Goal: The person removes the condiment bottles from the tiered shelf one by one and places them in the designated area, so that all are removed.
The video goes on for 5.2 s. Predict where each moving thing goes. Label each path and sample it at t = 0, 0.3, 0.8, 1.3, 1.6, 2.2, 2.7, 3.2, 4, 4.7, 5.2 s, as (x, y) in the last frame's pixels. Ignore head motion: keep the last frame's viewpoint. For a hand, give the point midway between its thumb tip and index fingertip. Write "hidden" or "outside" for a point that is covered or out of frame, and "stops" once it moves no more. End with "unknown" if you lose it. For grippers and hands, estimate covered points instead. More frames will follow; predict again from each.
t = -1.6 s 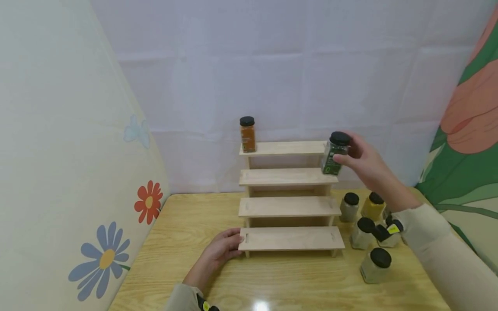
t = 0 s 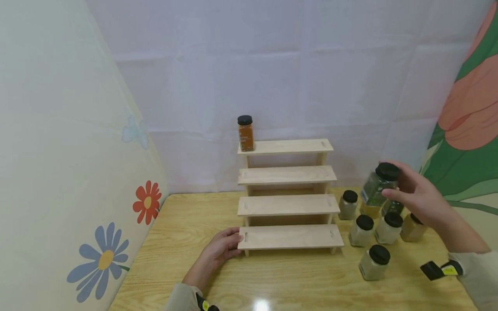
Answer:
green herb jar with black lid: (380, 184) (388, 189) (401, 200) (407, 213) (412, 221) (415, 234) (413, 242) (411, 248) (411, 251) stops
right hand: (363, 176) (370, 181) (383, 192) (390, 206) (394, 211) (395, 223) (392, 231) (389, 236) (388, 243) (394, 220) (375, 186)

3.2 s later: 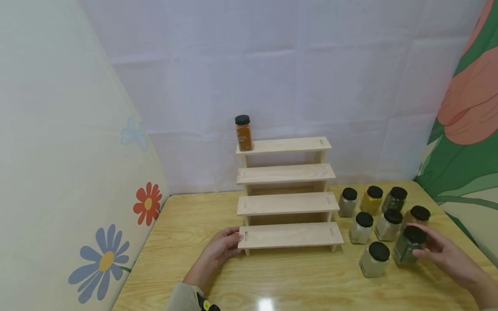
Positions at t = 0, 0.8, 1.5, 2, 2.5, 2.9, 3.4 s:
right hand: (389, 234) (388, 240) (394, 217) (373, 183) (345, 165) (321, 152) (297, 139)

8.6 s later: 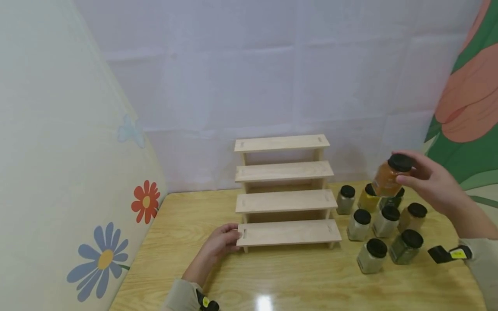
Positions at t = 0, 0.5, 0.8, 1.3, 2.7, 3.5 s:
orange spice jar with black lid: (391, 175) (417, 192) (428, 200) (442, 214) (437, 238) (433, 240)
right hand: (375, 164) (400, 180) (410, 187) (421, 201) (419, 227) (413, 229)

